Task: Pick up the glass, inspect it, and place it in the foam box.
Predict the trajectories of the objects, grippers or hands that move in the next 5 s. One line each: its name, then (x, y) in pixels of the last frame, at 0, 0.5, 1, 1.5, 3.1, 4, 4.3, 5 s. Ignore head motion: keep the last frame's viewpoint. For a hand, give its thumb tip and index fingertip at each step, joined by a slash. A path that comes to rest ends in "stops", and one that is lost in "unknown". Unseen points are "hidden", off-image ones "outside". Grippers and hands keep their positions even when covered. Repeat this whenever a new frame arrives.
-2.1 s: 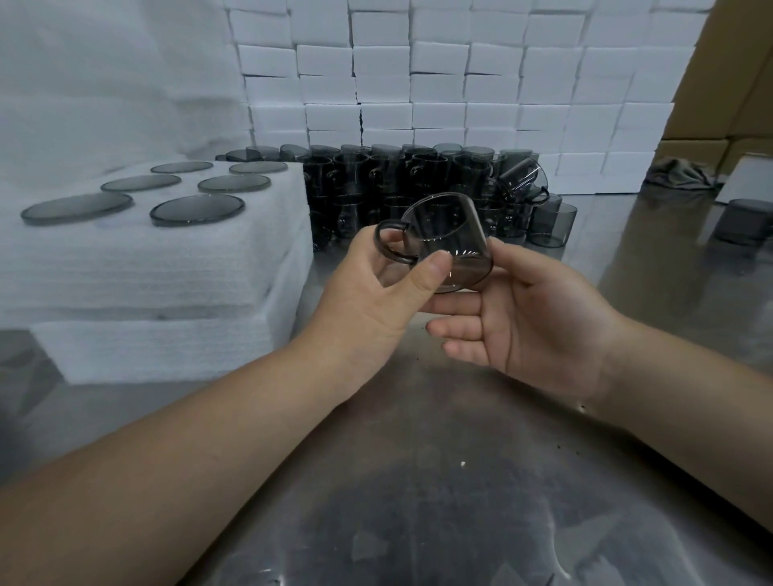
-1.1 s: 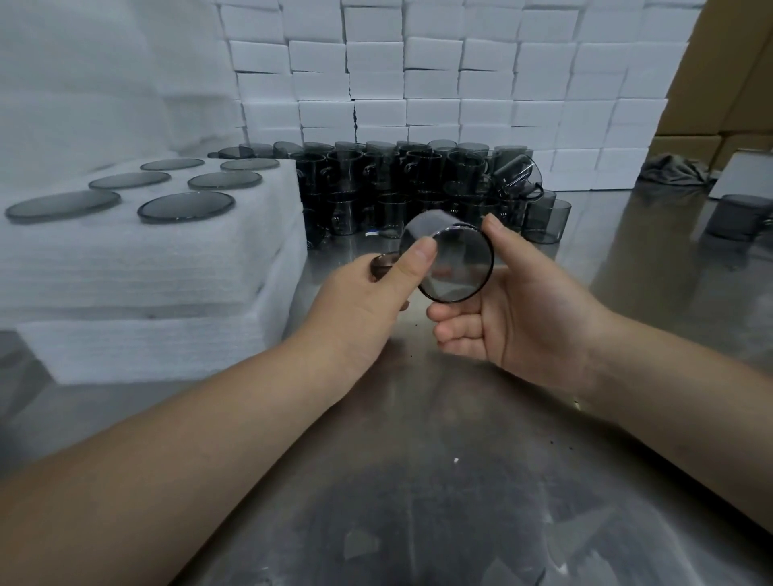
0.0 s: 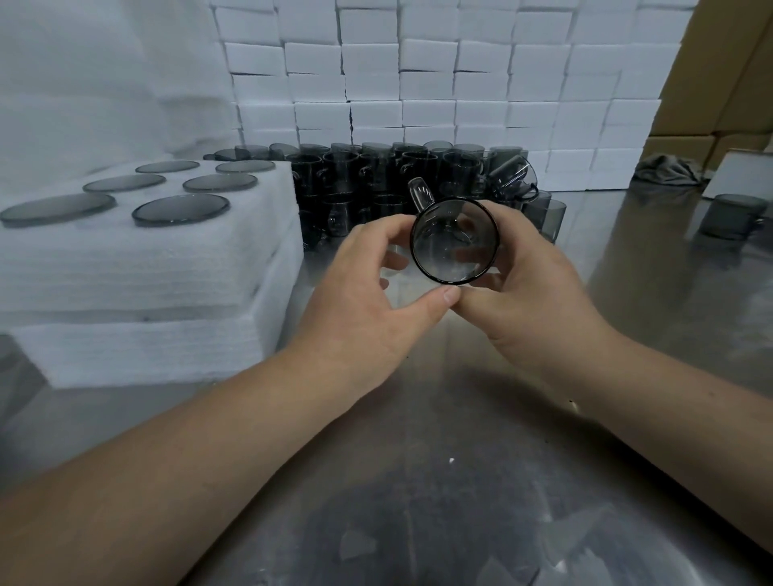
smoky glass mug: (454, 240) (440, 232) (425, 229) (403, 244) hidden hidden hidden (654, 166)
left hand: (462, 291)/(441, 223) (438, 262)/(417, 206) (416, 247)/(417, 204) (426, 245)/(424, 235) unknown
right hand: (431, 286)/(440, 200) (451, 282)/(438, 211) (451, 268)/(439, 213) (435, 272)/(430, 237) unknown

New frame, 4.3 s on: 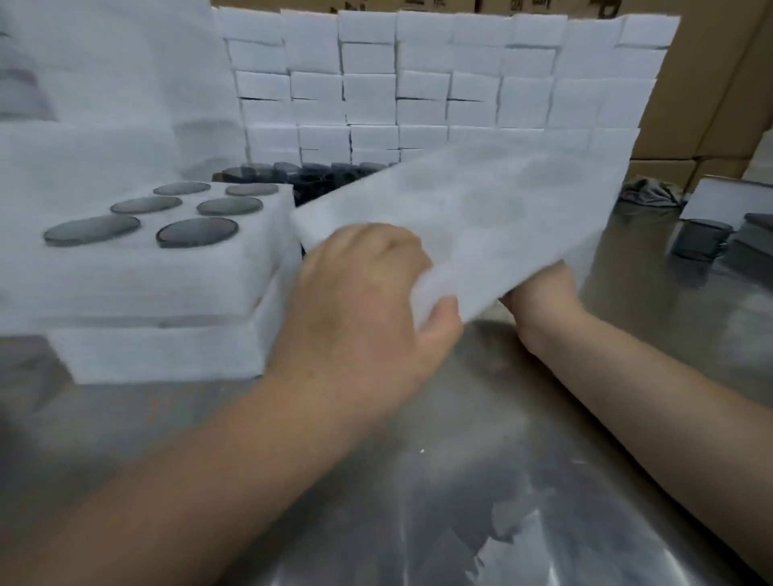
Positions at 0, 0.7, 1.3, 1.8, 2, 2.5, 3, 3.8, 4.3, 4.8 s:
smoky glass mug: hidden (618, 197) (462, 209) (408, 265) (404, 264) (397, 238) (373, 232) (369, 254) (411, 233) (413, 258)
white foam tray with round holes: hidden (452, 310) (445, 317) (434, 321) stops

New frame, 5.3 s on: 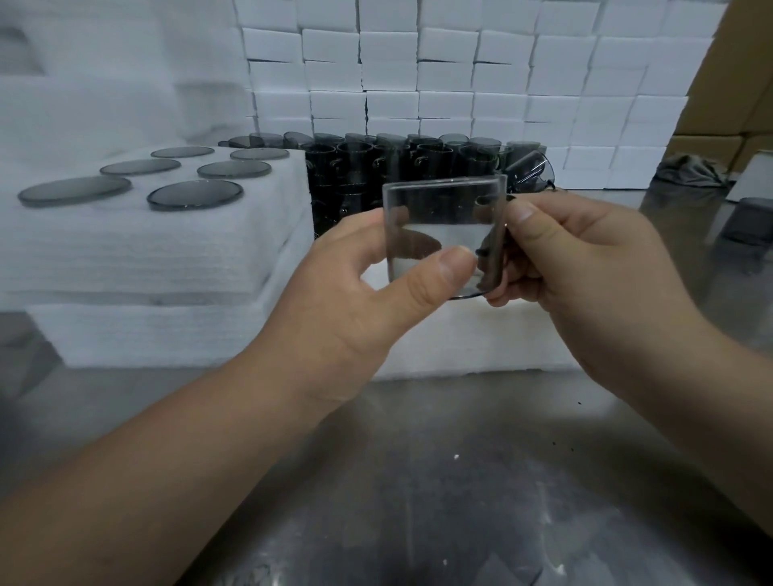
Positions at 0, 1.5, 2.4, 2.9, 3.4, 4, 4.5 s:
smoky glass mug: (444, 237) (437, 271) (356, 208) (374, 241) (401, 248) (412, 259) (410, 263)
left hand: (475, 260)/(496, 242) (497, 292)/(468, 187) (423, 220)/(355, 169) (379, 207)/(355, 186) (422, 249)/(371, 167) (468, 284)/(403, 220) (442, 268)/(407, 203)
right hand: (497, 203)/(470, 222) (478, 238)/(486, 222) (478, 239)/(474, 218) (449, 314)/(423, 270) (440, 318)/(422, 237) (442, 314)/(423, 212) (440, 315)/(419, 208)

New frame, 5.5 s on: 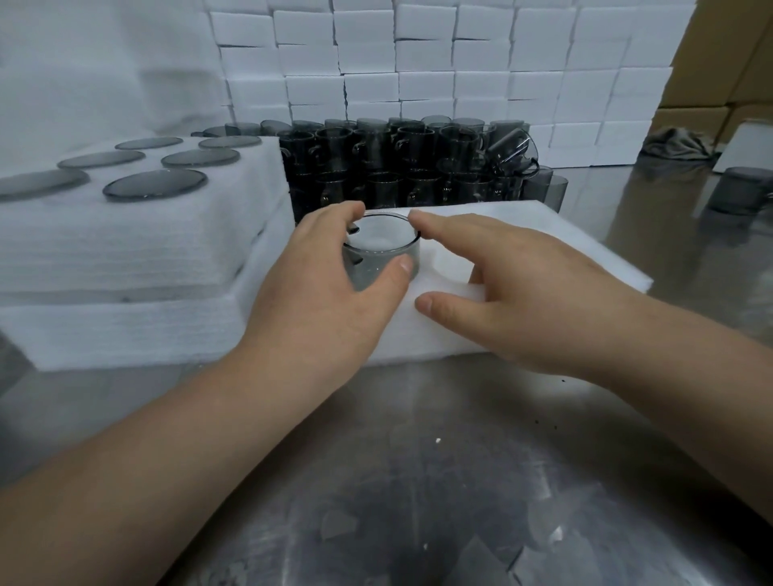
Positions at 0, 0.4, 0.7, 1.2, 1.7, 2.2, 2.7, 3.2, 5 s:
smoky glass mug: (382, 249) (383, 253) (382, 254) (385, 256) (387, 258) (389, 264) stops
left hand: (412, 255)/(373, 188) (384, 231)/(368, 192) (388, 239)/(371, 192) (396, 251)/(378, 194) (390, 256)/(384, 255) (377, 271)/(372, 295) (386, 254)/(369, 273) (416, 297)/(396, 216) (213, 179)/(182, 191)
right hand: (415, 299)/(389, 201) (417, 299)/(383, 211) (416, 302)/(378, 219) (414, 300)/(385, 229) (413, 298)/(385, 239) (410, 292)/(385, 263) (413, 297)/(387, 240) (404, 324)/(381, 257) (400, 324)/(381, 255)

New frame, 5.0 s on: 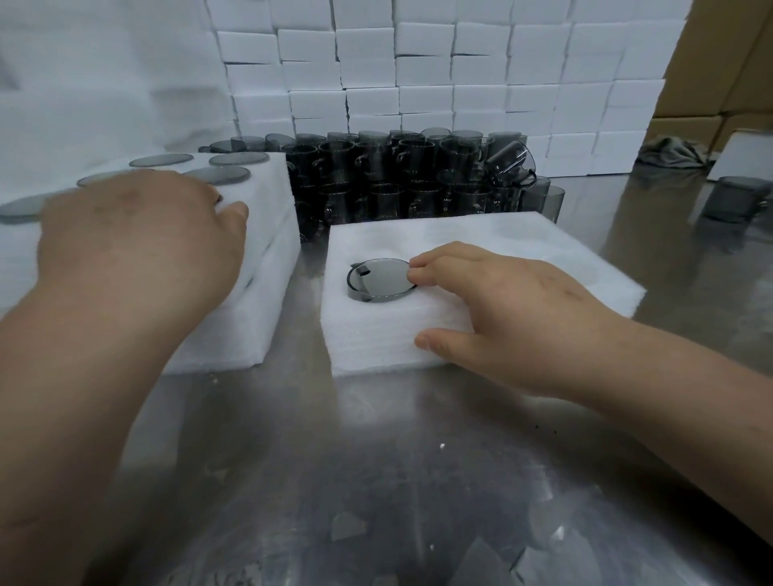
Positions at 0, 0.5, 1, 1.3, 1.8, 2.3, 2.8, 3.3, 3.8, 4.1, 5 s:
smoky glass mug: hidden hidden hidden hidden hidden hidden (454, 130) (466, 162) (442, 201) (410, 229) (392, 205)
left hand: (224, 196)/(193, 206) (419, 291)/(408, 261) (344, 259)/(343, 188) (351, 263)/(356, 220) (320, 263)/(327, 234) (325, 257)/(340, 243) (322, 252)/(349, 231) (369, 276)/(372, 303) (392, 239)/(385, 223) (459, 286)/(394, 166) (430, 255)/(366, 146)
right hand: (404, 333)/(386, 267) (400, 327)/(384, 270) (422, 268)/(400, 224) (504, 158)/(490, 168) (441, 189)/(431, 156) (472, 199)/(476, 205) (457, 126)/(456, 110) (496, 154)/(472, 116) (474, 196)/(442, 151) (449, 222)/(418, 179) (451, 203)/(449, 161)

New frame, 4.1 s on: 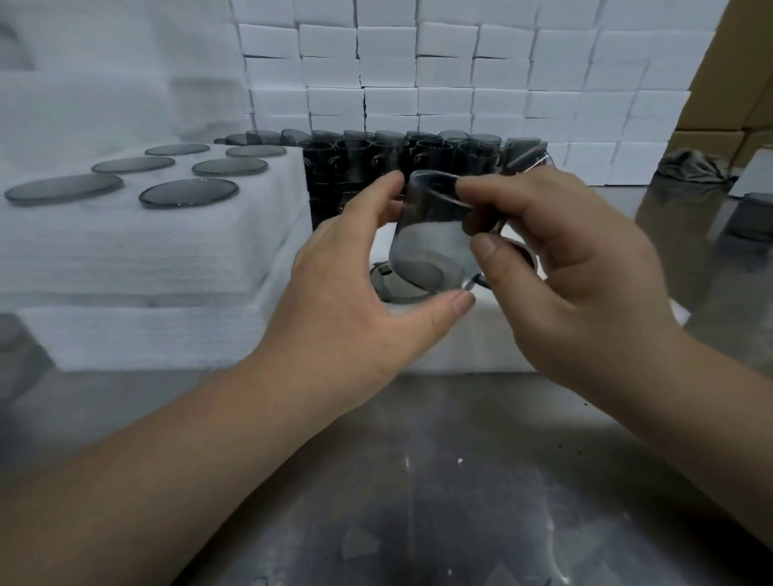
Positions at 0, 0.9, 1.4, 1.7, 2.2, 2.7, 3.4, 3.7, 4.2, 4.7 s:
smoky glass mug: (436, 232) (419, 206) (439, 197) (442, 197) (449, 218) (444, 215) (453, 233) (430, 208) (415, 198) (471, 193)
left hand: (487, 295)/(421, 166) (458, 260)/(393, 143) (448, 261)/(399, 146) (443, 248)/(402, 151) (455, 273)/(453, 195) (453, 278)/(438, 161) (464, 303)/(444, 205) (452, 283)/(416, 189) (443, 267)/(392, 167) (438, 274)/(438, 164)
right hand: (479, 227)/(447, 180) (480, 207)/(484, 162) (509, 191)/(499, 158) (512, 188)/(497, 159) (521, 185)/(502, 149) (518, 189)/(505, 149) (514, 198)/(497, 156) (507, 204)/(532, 129) (436, 263)/(484, 160) (519, 193)/(507, 137)

